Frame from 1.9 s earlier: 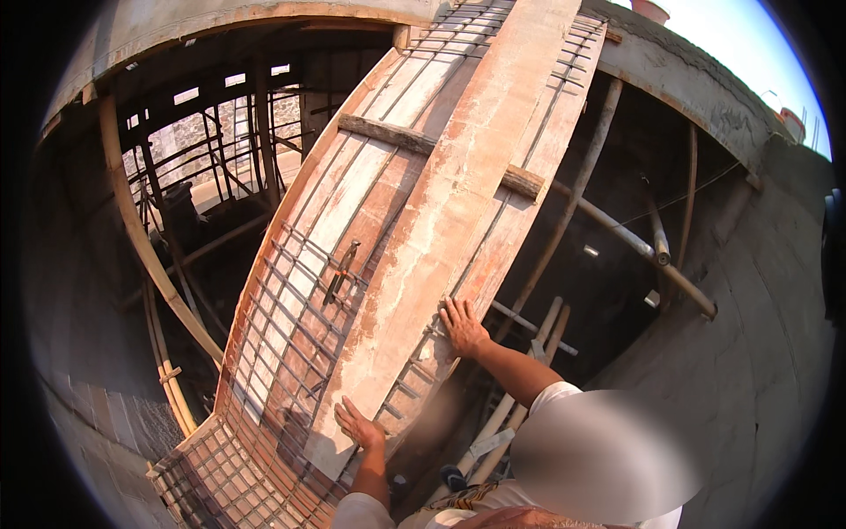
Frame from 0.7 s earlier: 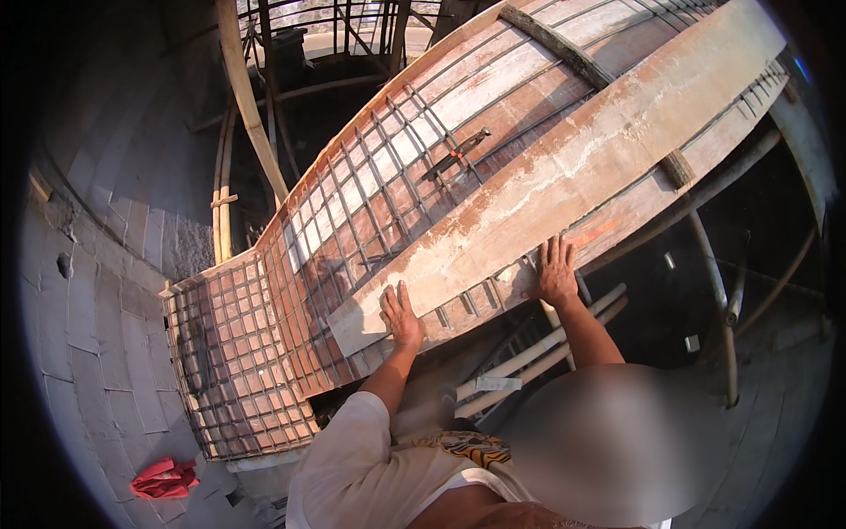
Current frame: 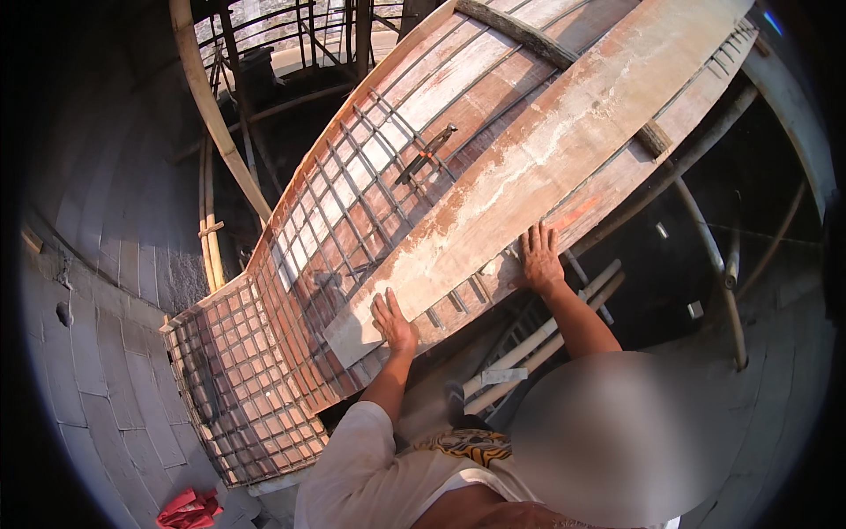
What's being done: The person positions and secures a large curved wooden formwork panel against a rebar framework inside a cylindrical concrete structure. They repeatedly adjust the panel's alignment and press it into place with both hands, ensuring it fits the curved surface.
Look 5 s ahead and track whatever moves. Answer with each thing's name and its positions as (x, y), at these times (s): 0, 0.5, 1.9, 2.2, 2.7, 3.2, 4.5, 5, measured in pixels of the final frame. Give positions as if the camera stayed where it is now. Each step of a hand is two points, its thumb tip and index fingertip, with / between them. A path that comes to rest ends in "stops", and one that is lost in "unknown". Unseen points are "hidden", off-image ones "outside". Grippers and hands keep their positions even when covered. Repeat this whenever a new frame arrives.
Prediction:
long pale wooden plank: (535, 161) (522, 163) (486, 198) (485, 195) (505, 167) (544, 150) (546, 151) (578, 161)
left hand: (405, 324)/(387, 291) (404, 325)/(387, 290) (402, 325)/(379, 293) (404, 322)/(383, 292) (398, 320)/(382, 288) (396, 326)/(384, 292) (354, 369)/(351, 347) (375, 369)/(371, 341)

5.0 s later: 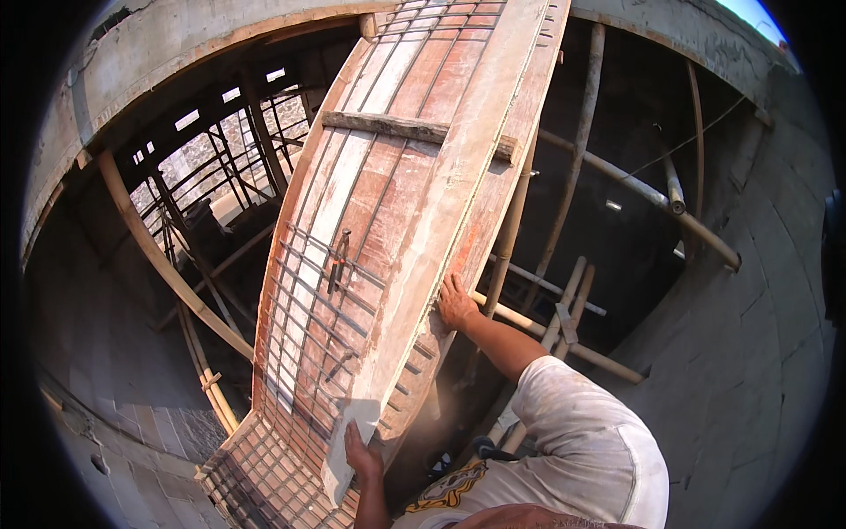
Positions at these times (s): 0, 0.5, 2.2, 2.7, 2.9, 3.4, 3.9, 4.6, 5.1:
long pale wooden plank: (452, 205) (472, 224) (492, 219) (493, 217) (485, 216) (483, 267) (480, 286) (480, 274) (490, 230)
left hand: (366, 445)/(352, 423) (376, 449)/(370, 430) (391, 449)/(381, 438) (394, 445)/(383, 435) (392, 443)/(379, 433) (401, 442)/(394, 435) (415, 426)/(398, 417) (449, 361)/(430, 348) (440, 362)/(427, 359)
right hand: (443, 309)/(434, 287) (439, 317)/(432, 290) (434, 311)/(477, 284) (433, 309)/(478, 282) (429, 309)/(472, 282) (443, 307)/(483, 281) (455, 306)/(489, 282) (446, 310)/(485, 286) (443, 308)/(478, 284)

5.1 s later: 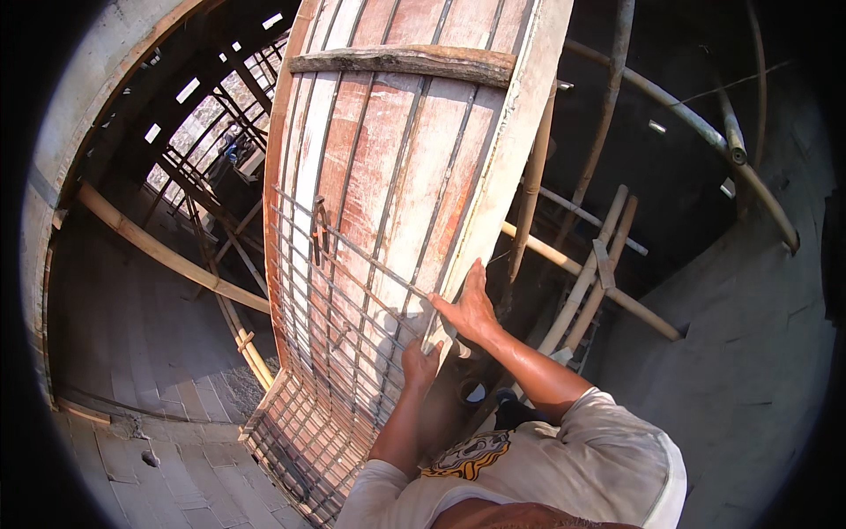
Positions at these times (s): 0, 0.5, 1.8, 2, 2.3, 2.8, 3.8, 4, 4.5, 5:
long pale wooden plank: (500, 179) (507, 115) (461, 81) (466, 86) (467, 90) stops
left hand: (441, 344)/(428, 338) (441, 343)/(429, 338) (376, 252)/(373, 237) (387, 243)/(382, 230) (414, 253)/(377, 227) (445, 274)/(406, 236) (435, 277)/(396, 241) (433, 279)/(397, 242) (433, 279)/(399, 240) (425, 282)/(396, 238)
right hand: (433, 294)/(483, 255) (481, 75)/(531, 34) (472, 131)/(515, 95) (468, 120)/(521, 88) (467, 116)/(515, 88) (469, 117)/(516, 88) (471, 117)/(518, 87) (471, 117)/(518, 87) (474, 116)/(522, 85) (467, 110)/(516, 88)

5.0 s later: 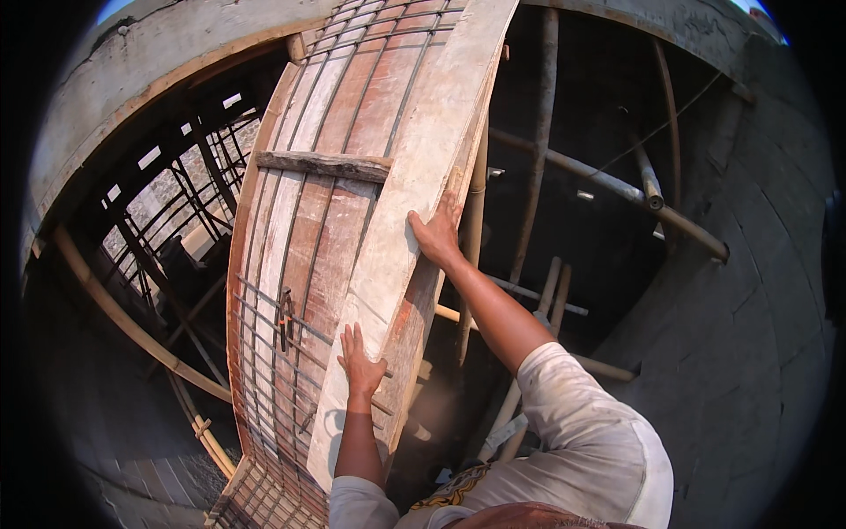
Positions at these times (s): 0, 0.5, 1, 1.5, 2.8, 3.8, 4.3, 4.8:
long pale wooden plank: (410, 201) (392, 232) (362, 247) (357, 261) (346, 251) (347, 243) (339, 241) (347, 240)
left hand: (382, 362)/(354, 325) (374, 364)/(350, 324) (344, 360)/(336, 322) (334, 360)/(335, 328) (323, 342)/(318, 333) (321, 349)/(317, 340) stops
right hand: (410, 214)/(448, 192) (400, 211)/(424, 197) (371, 204)/(392, 176) (365, 200)/(399, 173) (399, 229)/(413, 197) (340, 233)/(341, 226) (330, 241)/(330, 232) (399, 149)/(407, 146)

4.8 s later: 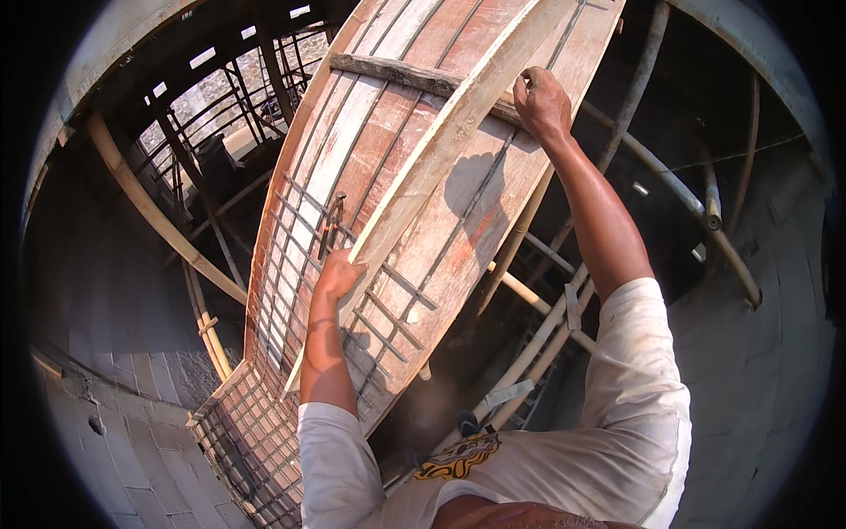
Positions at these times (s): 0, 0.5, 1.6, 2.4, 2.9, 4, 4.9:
long pale wooden plank: (430, 156) (430, 174) (416, 190) (430, 175) (417, 201) (391, 233) (411, 227)
left hand: (367, 267)/(363, 257) (373, 268)/(362, 253) (367, 265)/(362, 256) (373, 271)/(371, 253) (379, 263)/(384, 246) (382, 261)/(383, 249) (393, 265)/(396, 245)
right hand: (517, 80)/(525, 80) (528, 92)/(538, 90) (420, 307)/(411, 283) (424, 297)/(409, 278) (432, 294)/(418, 276) (430, 290)/(414, 272) (446, 291)/(427, 273)

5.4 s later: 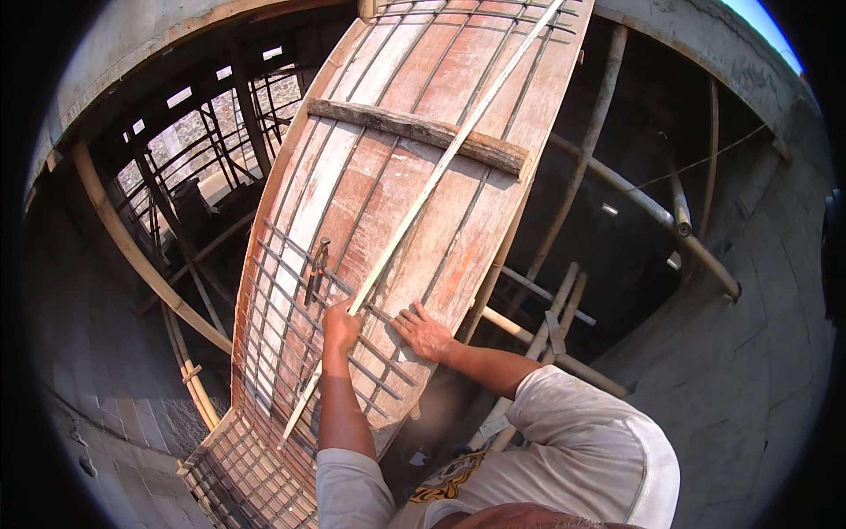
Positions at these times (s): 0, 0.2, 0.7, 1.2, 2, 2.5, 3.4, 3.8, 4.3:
long pale wooden plank: (416, 205) (413, 209) (438, 206) (440, 207) (445, 215) (486, 223) (490, 240) (487, 265) (487, 267)
left hand: (359, 317)/(356, 298) (357, 319)/(353, 297) (374, 340)/(362, 309) (392, 345)/(373, 307) (369, 349)/(361, 338) (393, 404)/(378, 399) (423, 386)/(406, 382) (434, 381)/(419, 375) (435, 375)/(420, 366)
right hand: (408, 337)/(393, 318) (406, 339)/(391, 321) (404, 339)/(392, 321) (429, 274)/(444, 279) (425, 286)/(440, 294) (446, 328)/(455, 330) (458, 251)/(506, 220) (477, 247)/(518, 217) (477, 243)/(517, 214)

